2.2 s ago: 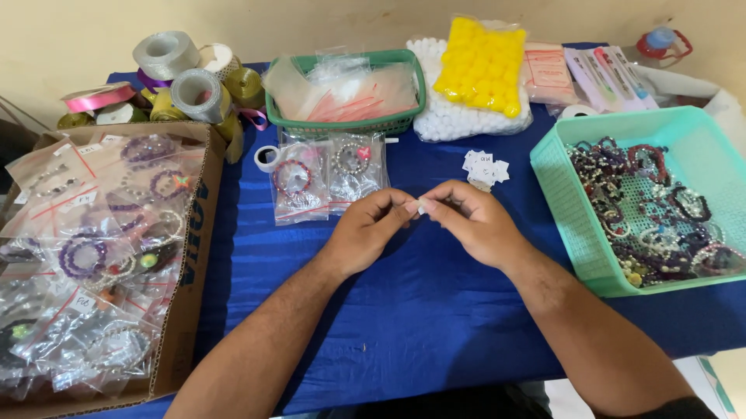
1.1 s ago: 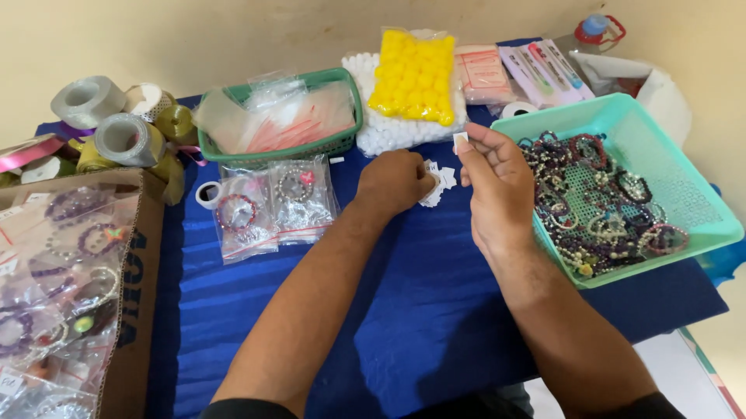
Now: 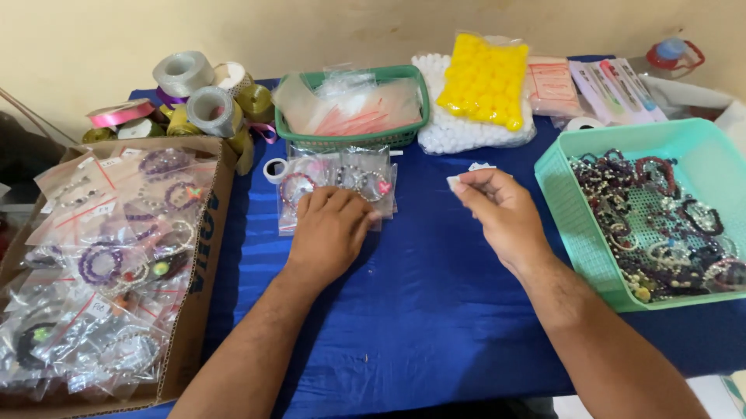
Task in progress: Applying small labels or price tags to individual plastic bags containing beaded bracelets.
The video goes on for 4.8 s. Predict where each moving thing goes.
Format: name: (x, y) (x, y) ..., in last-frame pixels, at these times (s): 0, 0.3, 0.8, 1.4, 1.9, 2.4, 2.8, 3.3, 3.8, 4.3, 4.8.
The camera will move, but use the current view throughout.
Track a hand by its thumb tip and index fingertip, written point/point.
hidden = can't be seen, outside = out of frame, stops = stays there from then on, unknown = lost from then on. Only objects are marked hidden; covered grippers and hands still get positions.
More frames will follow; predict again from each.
bagged pearl bracelet with pink charm: (366, 186) (380, 225) (400, 245) (402, 245) (414, 249) (406, 250) (408, 254) (403, 258) stops
small white label: (453, 183) (427, 219) (414, 223) (412, 221) (414, 224) (413, 226) (411, 229) (411, 232) (407, 230) (411, 236) (404, 233)
left hand: (374, 218)/(365, 209) (368, 205)/(378, 214) (388, 213)/(402, 222) (390, 216)/(404, 223) (400, 227)/(412, 224) (400, 232)/(408, 228) (397, 230)/(406, 230) (398, 235)/(406, 233) (399, 231)/(407, 231) (404, 233)/(408, 236) (397, 227)/(402, 231)
right hand: (461, 187)/(461, 181) (439, 219)/(434, 216) (426, 222)/(418, 221) (419, 228)/(425, 210) (435, 217)/(427, 205) (421, 231)/(421, 237) (423, 239)/(419, 240) (420, 244)/(417, 244) (414, 247)/(413, 245) (410, 250)/(417, 249) (410, 276)/(408, 250)

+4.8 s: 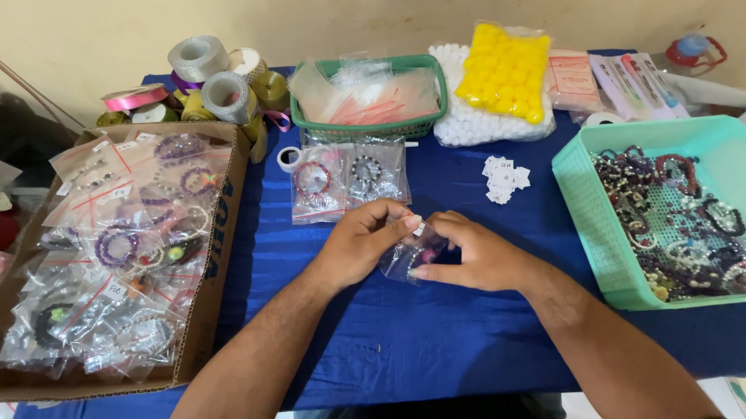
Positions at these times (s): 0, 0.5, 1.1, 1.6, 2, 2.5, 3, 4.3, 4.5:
bagged pearl bracelet with pink charm: (413, 254) (415, 257) (218, 147) (194, 161) (217, 157) stops
small white label: (417, 228) (401, 223) hidden hidden hidden (186, 132) stops
small white label: hidden hidden hidden hidden hidden hidden hidden (514, 182) (498, 176)
left hand: (410, 222)/(414, 227) (410, 231)/(410, 234) (193, 116)/(196, 121) (213, 167)/(196, 144) (234, 182)/(227, 157) (395, 178)/(378, 151) (434, 238)/(433, 224) (423, 217)/(416, 198) (405, 209)/(391, 181)
right hand: (421, 271)/(420, 245) (424, 265)/(426, 255) (444, 258)/(435, 234) (439, 261)/(431, 245) (435, 259)/(432, 246) (531, 173)/(542, 155) (505, 189)/(516, 173) (502, 183)/(521, 183) (497, 179)/(514, 177)

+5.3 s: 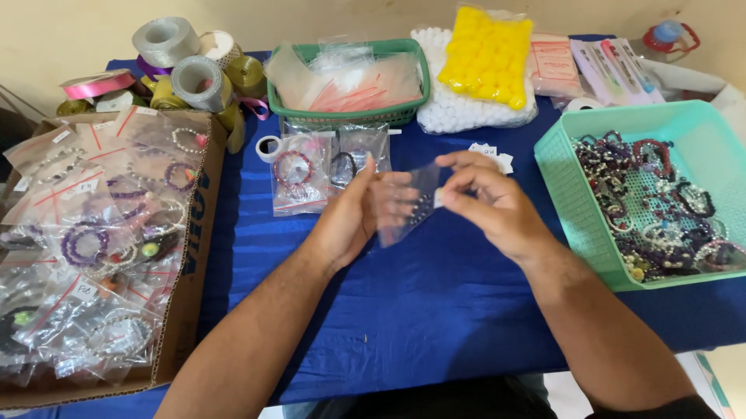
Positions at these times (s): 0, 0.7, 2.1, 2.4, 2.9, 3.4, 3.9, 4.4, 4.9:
bagged black and white bead bracelet: (407, 204) (418, 215) (429, 217) (418, 216) (415, 213) (420, 215) (421, 217) (419, 219) (429, 208)
small white label: (439, 198) (429, 196) (428, 196) (426, 197) (421, 194) (428, 194) (430, 196) (426, 200) (430, 183)
left hand: (370, 161)/(411, 180) (409, 197)/(428, 198) (422, 210)/(425, 210) (409, 196)/(426, 203) (404, 191)/(425, 199) (411, 195)/(433, 201) (419, 208)/(435, 205) (417, 211)/(426, 212) (423, 197)/(424, 188)
right hand: (450, 195)/(451, 191) (439, 199)/(437, 196) (434, 199)/(436, 190) (431, 197)/(443, 191) (430, 200)/(436, 194) (433, 198)/(440, 191) (436, 196)/(443, 192) (436, 197)/(431, 180) (445, 196)/(438, 186)

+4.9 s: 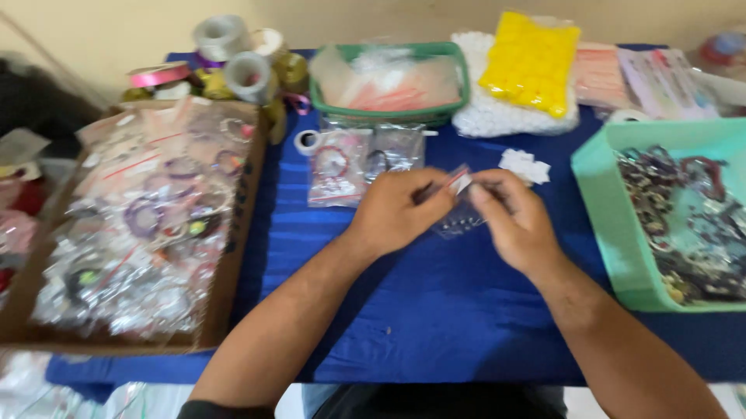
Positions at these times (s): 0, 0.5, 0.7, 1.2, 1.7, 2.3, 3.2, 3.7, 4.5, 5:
bagged black and white bead bracelet: (457, 208) (197, 133) (160, 225) (165, 237) stops
bagged black bracelet: (390, 156) (390, 156) (390, 156) (390, 156) (390, 156) (390, 156) (390, 156) (390, 156) (410, 153) (411, 166)
small white label: (460, 183) (182, 101) (176, 115) (159, 151) (143, 187) stops
small white label: hidden hidden hidden hidden hidden hidden (517, 169) (524, 154) (488, 171) (485, 174)
left hand: (452, 196)/(453, 188) (196, 114)/(204, 120) (168, 186)/(160, 196) (170, 136)/(125, 107) (456, 209)/(443, 197) (456, 224)/(447, 215) (455, 224)/(447, 212) (435, 188)/(426, 173) (418, 189)/(411, 178) (410, 165)/(407, 164)
right hand: (474, 197)/(468, 187) (453, 224)/(453, 214) (465, 217)/(463, 213) (542, 137)/(546, 141) (535, 158)/(545, 153) (516, 171)/(530, 165) (515, 169)/(530, 171) (521, 157)/(534, 158) (498, 166)/(494, 163) (493, 171)/(490, 174)

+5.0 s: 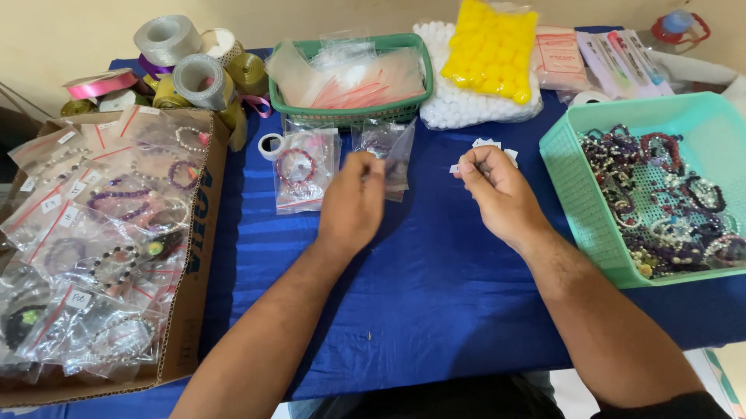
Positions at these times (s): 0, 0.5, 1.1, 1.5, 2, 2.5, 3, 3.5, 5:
bagged black bracelet: (379, 166) (422, 181) (430, 199) (424, 206) (427, 218) (428, 218) (424, 217) stops
small white label: (456, 170) (450, 172) (446, 170) (444, 187) (426, 195) stops
left hand: (378, 165)/(375, 165) (397, 176)/(406, 168) (438, 233)/(430, 208) (400, 178)/(414, 183) (411, 188)/(421, 193) (414, 191)/(424, 196) (411, 187)/(425, 198) (412, 186)/(426, 196) (414, 198)/(417, 198)
right hand: (464, 166)/(461, 170) (457, 177)/(460, 170) (459, 174)/(457, 168) (453, 187)/(455, 181) (435, 197)/(433, 199) (437, 193)/(437, 191) (434, 194)/(440, 189) (433, 198)/(438, 195) (441, 192)/(434, 189)

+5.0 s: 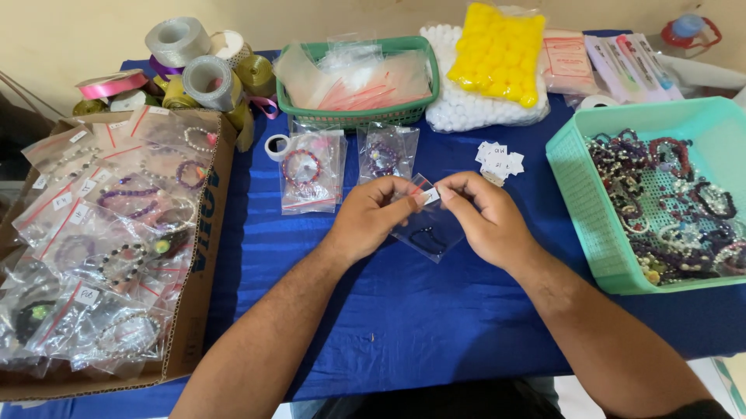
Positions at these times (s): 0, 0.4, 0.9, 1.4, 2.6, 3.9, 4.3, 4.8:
bagged black bracelet: (428, 225) (427, 225) (424, 227) (344, 144) (191, 144) stops
small white label: (429, 196) (427, 198) (421, 197) hidden hidden (154, 117) stops
left hand: (418, 200)/(422, 200) (419, 202)/(419, 200) (418, 203)/(421, 198) (316, 108)/(318, 103) (323, 139)/(283, 93) (409, 209)/(408, 187) stops
right hand: (446, 194)/(439, 191) (441, 205)/(440, 199) (437, 212)/(435, 203) (433, 216)/(436, 201) (522, 148)/(526, 137) (490, 172)/(507, 159) (490, 173)/(513, 164) (489, 173)/(513, 165)

